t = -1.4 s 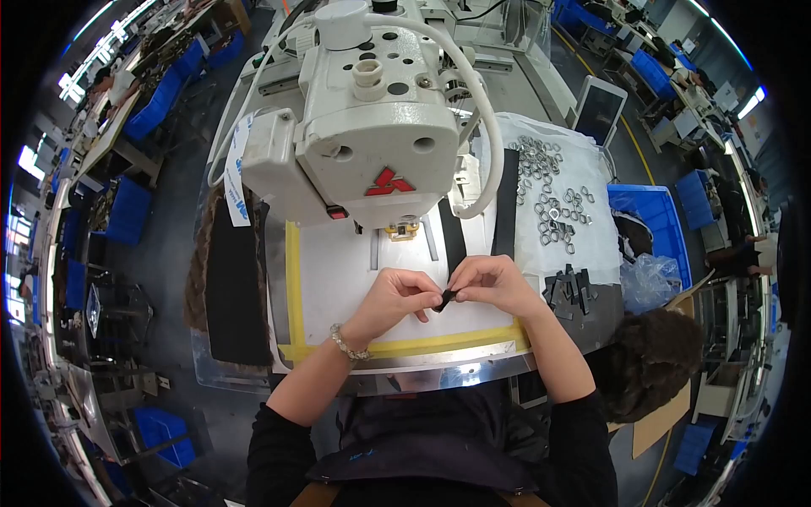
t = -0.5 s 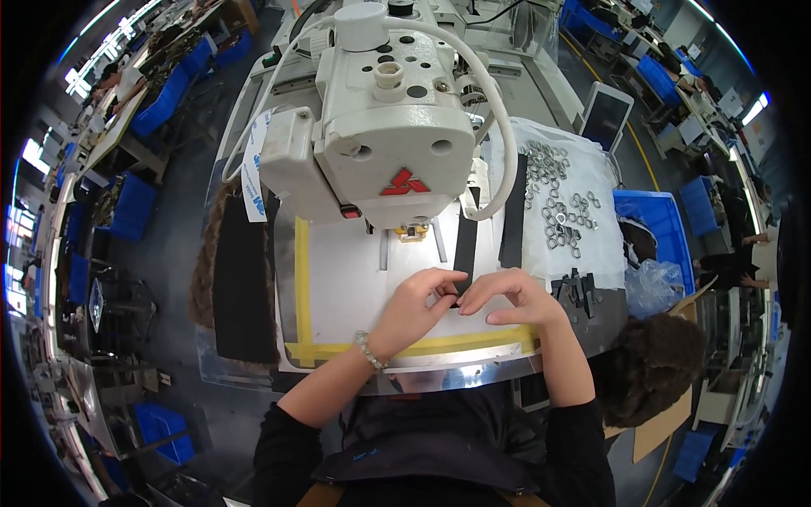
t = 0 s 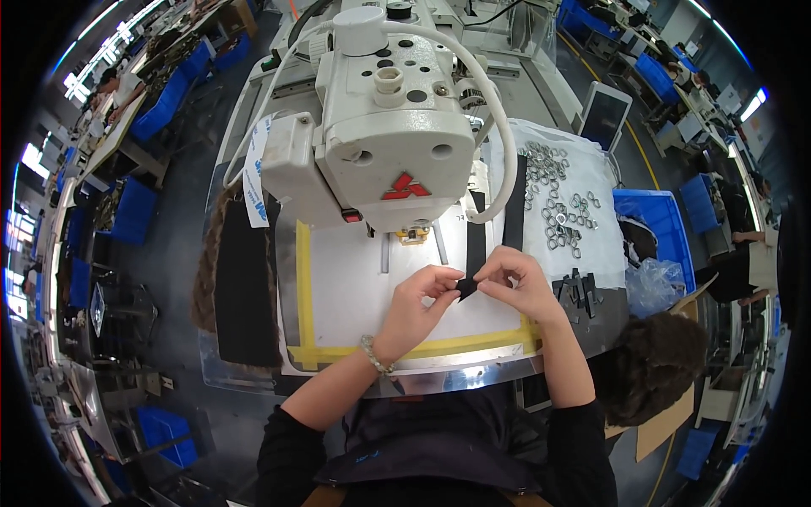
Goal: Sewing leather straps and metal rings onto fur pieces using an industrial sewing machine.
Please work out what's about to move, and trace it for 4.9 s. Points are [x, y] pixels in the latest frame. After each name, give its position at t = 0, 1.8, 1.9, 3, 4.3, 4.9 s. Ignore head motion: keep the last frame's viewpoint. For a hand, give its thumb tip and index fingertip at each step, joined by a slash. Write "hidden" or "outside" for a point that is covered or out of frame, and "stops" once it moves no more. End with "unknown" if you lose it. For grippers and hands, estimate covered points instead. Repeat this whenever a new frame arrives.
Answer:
long black strap: [475, 247] [456, 263] [455, 263] [472, 266] [468, 273] [433, 249]
long black strap: hidden [481, 278] [482, 278] [462, 273] [474, 328] [473, 303]
left hand: [456, 295]/[459, 275] [432, 269]/[423, 254] [429, 269]/[420, 253] [458, 325]/[481, 304] [458, 313]/[480, 304] [427, 291]/[434, 285]
right hand: [479, 288]/[477, 276] [466, 303]/[467, 254] [467, 302]/[468, 252] [468, 239]/[448, 220] [473, 263]/[448, 227] [454, 251]/[446, 226]

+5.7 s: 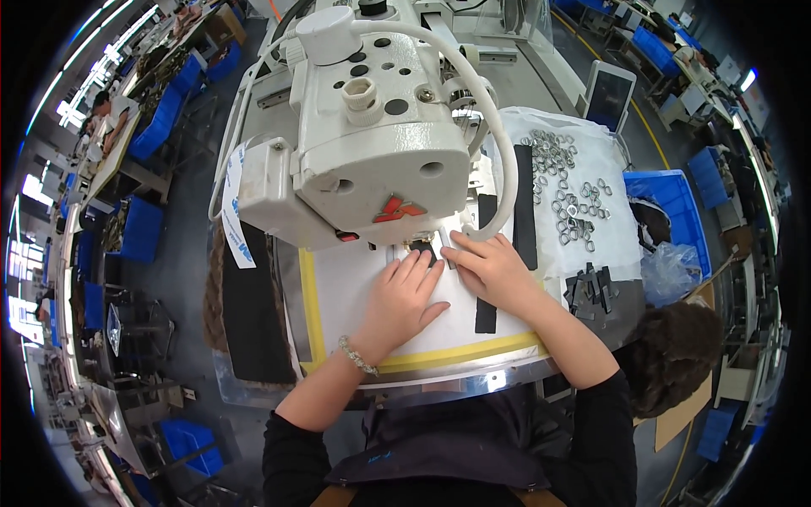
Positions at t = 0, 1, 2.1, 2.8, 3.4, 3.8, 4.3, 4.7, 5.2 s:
brown fur piece: hidden hidden hidden hidden hidden [668, 214] [668, 214] [695, 220] [742, 153]
left hand: [445, 304]/[439, 265] [444, 299]/[433, 255] [445, 294]/[432, 250] [445, 296]/[437, 252] [428, 332]/[442, 323] [446, 417]/[466, 391] [412, 438]/[432, 413] [443, 432]/[451, 401] [466, 399]/[482, 374]
right hand: [463, 270]/[445, 252] [463, 268]/[446, 250] [462, 269]/[446, 250] [465, 271]/[448, 252] [636, 198]/[630, 179] [648, 232]/[648, 227] [636, 260]/[647, 255] [669, 236]/[686, 235] [744, 201]/[755, 175]

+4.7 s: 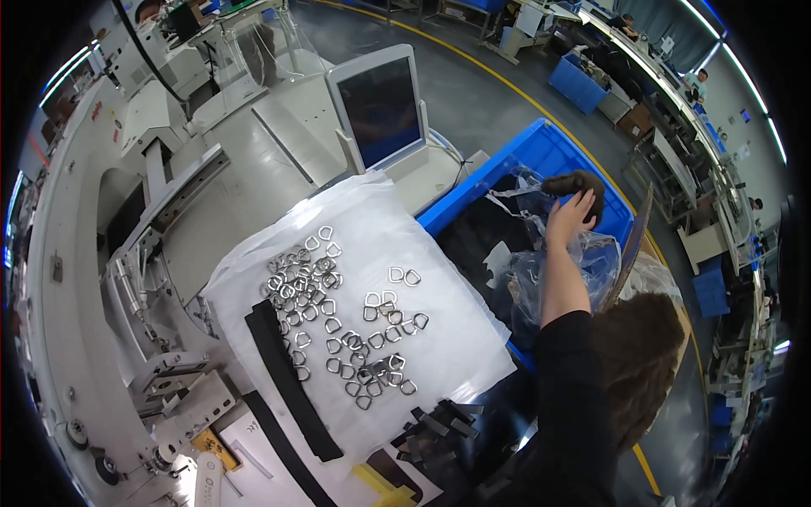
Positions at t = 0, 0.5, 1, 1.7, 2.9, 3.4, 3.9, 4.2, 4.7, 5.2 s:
brown fur piece: [577, 190] [668, 99] hidden outside outside outside outside outside outside outside
left hand: outside outside outside outside outside outside outside outside/[265, 506] outside/[273, 506] [285, 504]/[278, 499]
right hand: [551, 200]/[572, 188] [646, 128]/[658, 85] outside outside outside outside outside outside [306, 494]/[289, 497] [316, 492]/[294, 498]

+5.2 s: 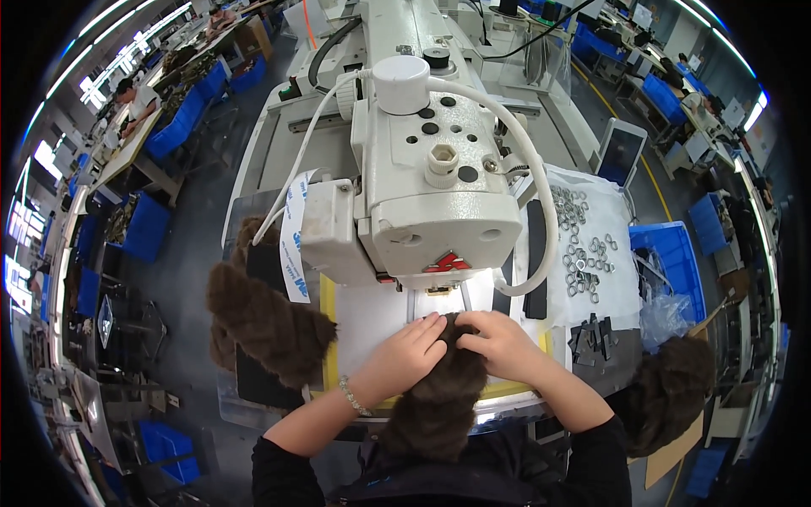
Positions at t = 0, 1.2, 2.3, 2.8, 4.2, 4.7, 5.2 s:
brown fur piece: [441, 390] [446, 374] [446, 369] stops
left hand: [433, 354]/[433, 346] [430, 331]/[435, 318] [425, 321]/[430, 306] [424, 321]/[428, 308] [417, 318]/[416, 316] stops
right hand: [475, 355]/[462, 347] [463, 328]/[453, 315] [464, 312]/[455, 302] [464, 311]/[457, 302] [470, 314]/[462, 301] stops

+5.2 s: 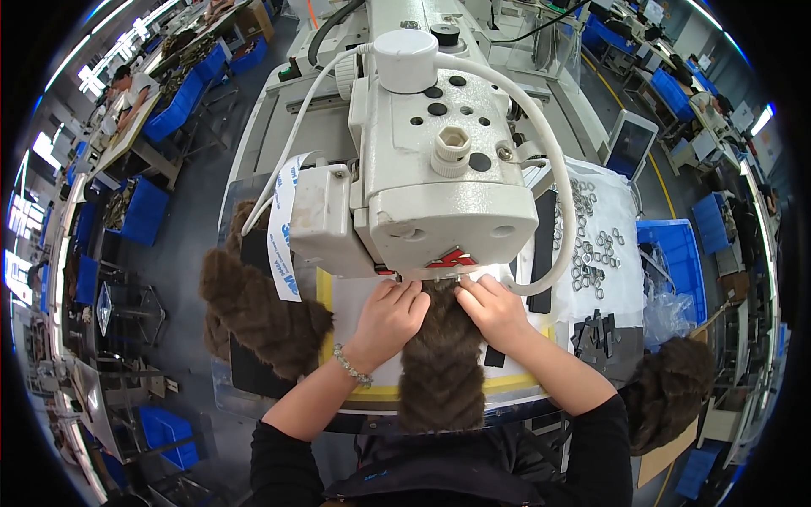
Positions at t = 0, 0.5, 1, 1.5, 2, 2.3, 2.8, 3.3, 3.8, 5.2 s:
brown fur piece: [442, 359] [443, 359] [440, 360] [438, 374] [440, 374] [435, 376] [444, 364] stops
metal D-ring: hidden hidden hidden hidden hidden hidden hidden [580, 246] [565, 250] [425, 363]
left hand: [415, 306]/[415, 304] [415, 306]/[415, 306] [406, 318]/[420, 305] [446, 313]/[461, 299] [440, 318]/[454, 302] [439, 322]/[452, 304] [434, 338]/[448, 316] [433, 342]/[448, 319] [439, 346]/[450, 323] [417, 365]/[423, 359]
right hand: [472, 304]/[464, 291] [472, 302]/[463, 291] [465, 330]/[450, 314] [457, 352]/[452, 339] [457, 350]/[453, 339] [453, 355]/[454, 345] [590, 254]/[595, 230] [577, 252]/[581, 239] [565, 263]/[562, 257] [596, 332]/[603, 321]

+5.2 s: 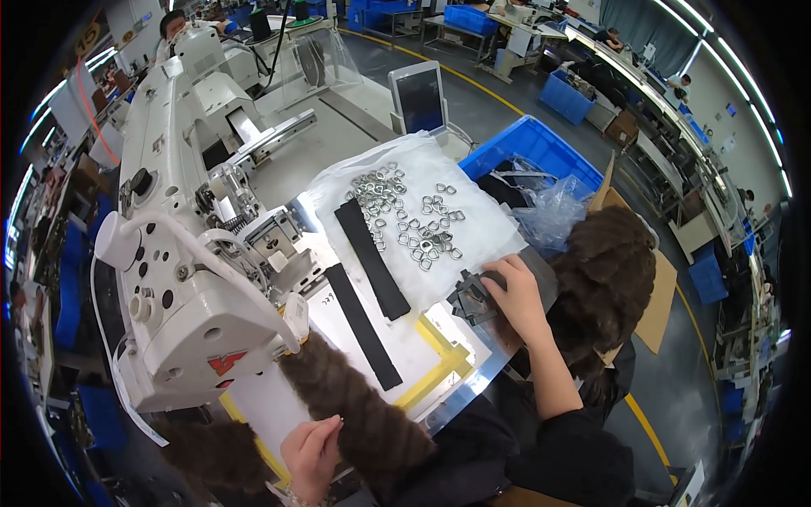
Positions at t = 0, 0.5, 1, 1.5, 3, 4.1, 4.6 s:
metal D-ring: [340, 420] [337, 414] [353, 407] [339, 408] [315, 343] stops
short black leather tab: hidden [492, 275] [360, 401] [341, 413] [330, 342] stops
left hand: [336, 425]/[333, 419] [335, 418]/[327, 415] [356, 415]/[345, 394] [342, 413]/[339, 399] [330, 381]/[313, 373] [326, 377]/[307, 352] [322, 375]/[299, 348]
right hand: [487, 284]/[487, 269] [500, 284]/[492, 263] [366, 404]/[366, 400] [351, 423]/[346, 417] [320, 348]/[316, 342] [324, 352]/[317, 344] [318, 356]/[315, 348]

